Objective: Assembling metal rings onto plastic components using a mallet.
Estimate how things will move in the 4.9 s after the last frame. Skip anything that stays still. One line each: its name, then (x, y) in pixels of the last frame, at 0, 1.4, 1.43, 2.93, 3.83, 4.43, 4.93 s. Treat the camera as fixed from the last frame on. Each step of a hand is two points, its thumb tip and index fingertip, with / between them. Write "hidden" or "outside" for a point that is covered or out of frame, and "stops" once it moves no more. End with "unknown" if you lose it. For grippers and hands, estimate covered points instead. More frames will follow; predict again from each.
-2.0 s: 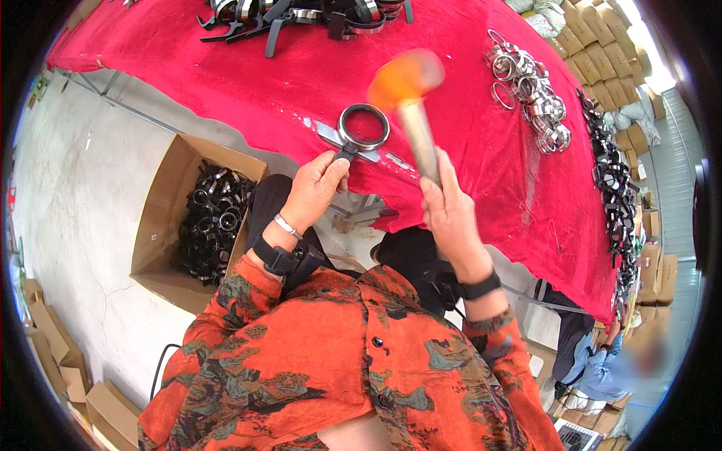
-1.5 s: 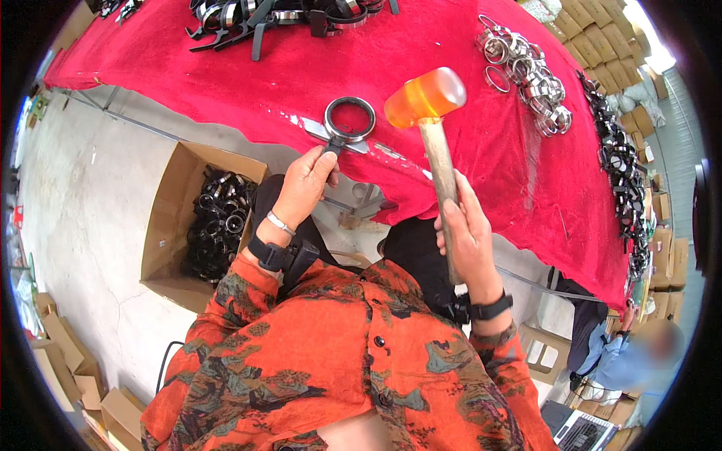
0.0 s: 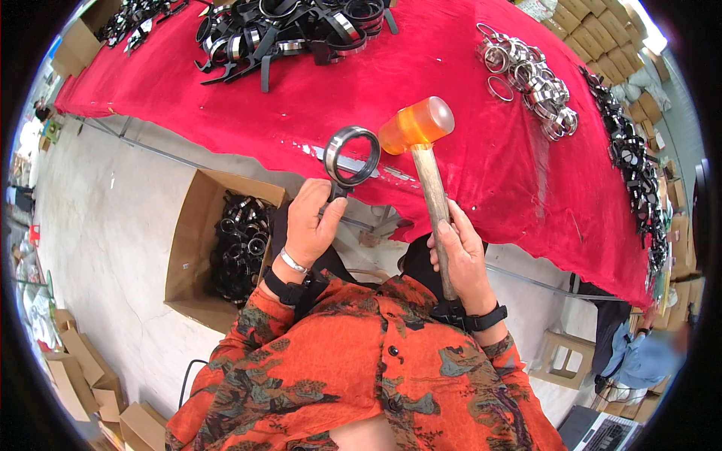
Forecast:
orange mallet with wooden handle: (426, 163) (370, 123) (367, 130) (444, 190) (450, 194) (444, 191) (467, 168)
black plastic holder with metal ring: hidden hidden hidden hidden (366, 113) (367, 155) (375, 153)
left hand: (343, 201)/(335, 199) (350, 186)/(357, 198) (351, 184)/(358, 197) (346, 10)/(352, 5) (340, 129)/(331, 113) (355, 193)/(351, 194) (355, 182)/(355, 194)
right hand: (444, 223)/(444, 199) (421, 193)/(419, 155) (422, 197)/(419, 157) (451, 257)/(453, 233) (463, 246)/(444, 240) (466, 251)/(452, 235) (476, 244)/(483, 210)

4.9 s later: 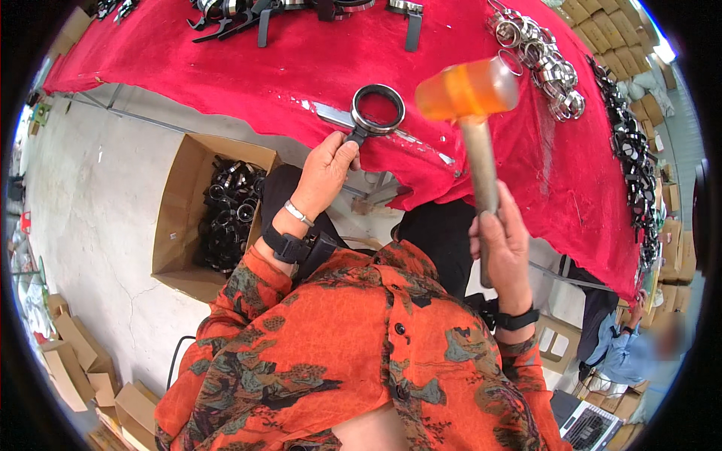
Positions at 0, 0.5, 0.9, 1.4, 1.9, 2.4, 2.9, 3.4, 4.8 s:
orange mallet with wooden handle: (475, 133) (390, 78) (430, 36) (430, 101) (456, 109) (463, 150) (384, 143) (394, 73) (414, 91)
right hand: (482, 214)/(489, 179) (425, 181)/(433, 129) (457, 128)/(464, 88) (454, 171)/(456, 139) (479, 180)/(478, 149) (468, 215)/(483, 176) (436, 216)/(434, 175) (430, 154)/(434, 116) (444, 159)/(447, 127)

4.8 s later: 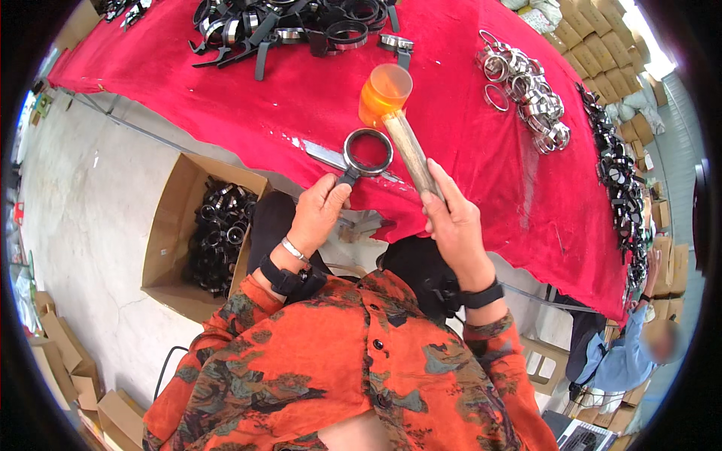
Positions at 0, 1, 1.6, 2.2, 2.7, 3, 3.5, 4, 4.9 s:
orange mallet with wooden handle: (400, 131) (455, 153) (461, 186) (456, 183) (419, 160) (440, 135) (399, 122) (396, 126) (463, 192)
black plastic holder with metal ring: (365, 156) (363, 154) (358, 165) (338, 146) (348, 145) (347, 146) (355, 145) (352, 144) hidden
left hand: (345, 185)/(341, 199) (347, 194)/(335, 190) (344, 202)/(336, 189) (307, 173)/(325, 190) (335, 177)/(336, 191) (333, 179)/(335, 192) (341, 178)/(339, 191) (338, 177)/(334, 191) (397, 71)/(384, 71)
right hand: (426, 197)/(430, 166) (463, 223)/(464, 194) (459, 237)/(451, 223) (462, 230)/(439, 228) (427, 230)/(433, 209) (439, 222)/(453, 196) (416, 186)/(427, 166) (420, 222)/(433, 180) (460, 253)/(448, 243)

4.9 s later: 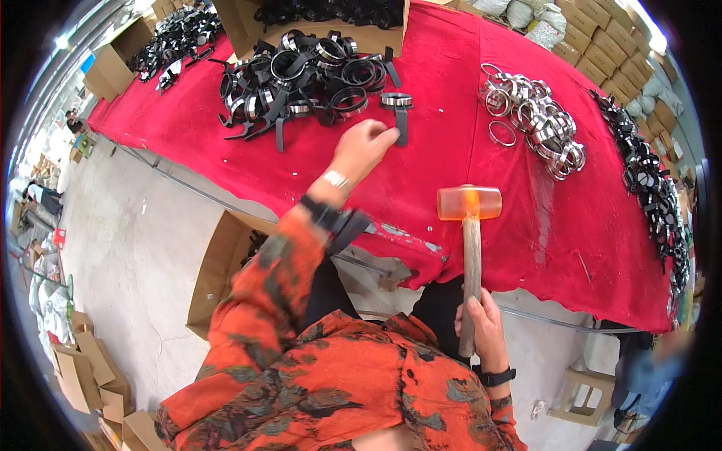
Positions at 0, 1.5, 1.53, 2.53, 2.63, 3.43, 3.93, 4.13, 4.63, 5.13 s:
orange mallet with wooden handle: (472, 237) (429, 214) (412, 222) (392, 169) (406, 140) (462, 193) (367, 229) (354, 206) (353, 169) (384, 173)
black plastic holder with metal ring: (397, 104) (352, 211) (353, 210) (349, 206) (346, 205) (349, 205) (354, 193) (340, 213) (350, 207) (352, 207)
left hand: (394, 132)/(385, 133) (348, 239)/(346, 249) (349, 237)/(347, 247) (346, 233)/(343, 244) (346, 234)/(342, 244) (341, 232)/(344, 243) (347, 231)/(345, 242) stops
right hand: (471, 297)/(462, 288) (441, 298)/(449, 265) (429, 295)/(437, 262) (419, 225)/(425, 207) (424, 224)/(431, 200) (452, 277)/(457, 245) (411, 284)/(415, 250) (397, 280)/(400, 243) (384, 240)/(390, 213) (413, 223)/(417, 208)

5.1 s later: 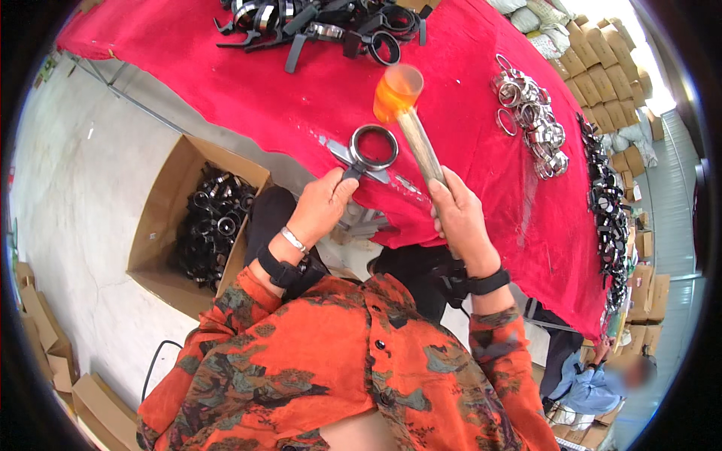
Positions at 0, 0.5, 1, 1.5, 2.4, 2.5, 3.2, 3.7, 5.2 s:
orange mallet with wooden handle: (411, 124) (452, 151) (453, 182) (354, 161) (461, 183) (463, 184) (444, 192) (446, 190) (444, 186)
black plastic holder with metal ring: (371, 151) (364, 152) (362, 147) (368, 147) (349, 164) (336, 163) hidden hidden hidden
black plastic holder with metal ring: (382, 47) (382, 47) (382, 47) (382, 47) (382, 47) (382, 47) (389, 52) (392, 132) (379, 162)
left hand: (354, 180)/(342, 189) (348, 183)/(338, 193) (342, 179)/(339, 191) (352, 181)/(342, 191) (324, 199)/(317, 185) (317, 200)/(309, 185) (376, 33)/(374, 29) (346, 154)/(345, 131) (364, 184)/(365, 199)
right hand: (433, 182)/(433, 168) (461, 212)/(449, 201) (457, 254)/(456, 227) (397, 219)/(404, 190) (463, 237)/(450, 236) (463, 239)/(450, 238) (446, 251)/(433, 249) (443, 246)/(430, 242) (456, 232)/(428, 226)

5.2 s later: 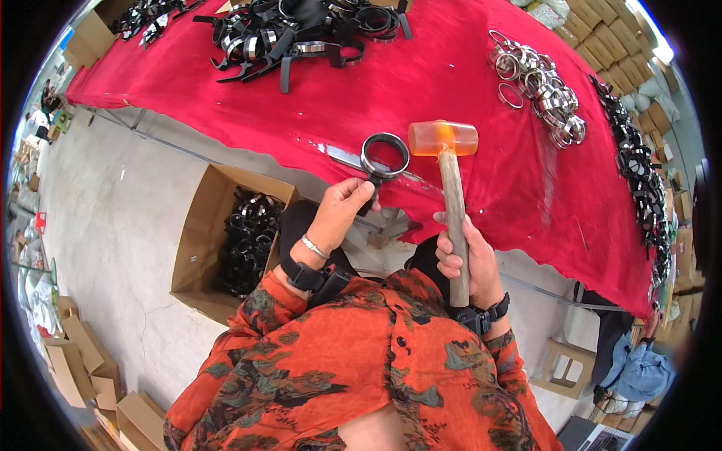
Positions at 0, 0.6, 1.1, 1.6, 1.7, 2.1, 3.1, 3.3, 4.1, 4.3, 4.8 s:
orange mallet with wooden handle: (449, 171) (441, 196) (406, 161) (418, 91) (409, 115) (424, 135) (442, 156) (378, 172) (412, 118) (425, 91) (388, 125)
black plastic holder with metal ring: (384, 159) (379, 152) (376, 158) (379, 154) (381, 155) (379, 153) (372, 149) (384, 142) (379, 150) stops
right hand: (469, 217)/(440, 214) (457, 256)/(465, 229) (435, 233)/(442, 204) (440, 182)/(435, 158) (432, 184)/(431, 168) (445, 195)/(440, 188) (454, 237)/(456, 208) (418, 230)/(425, 197) (440, 167)/(440, 184) (449, 165)/(442, 177) (425, 174)/(429, 190)

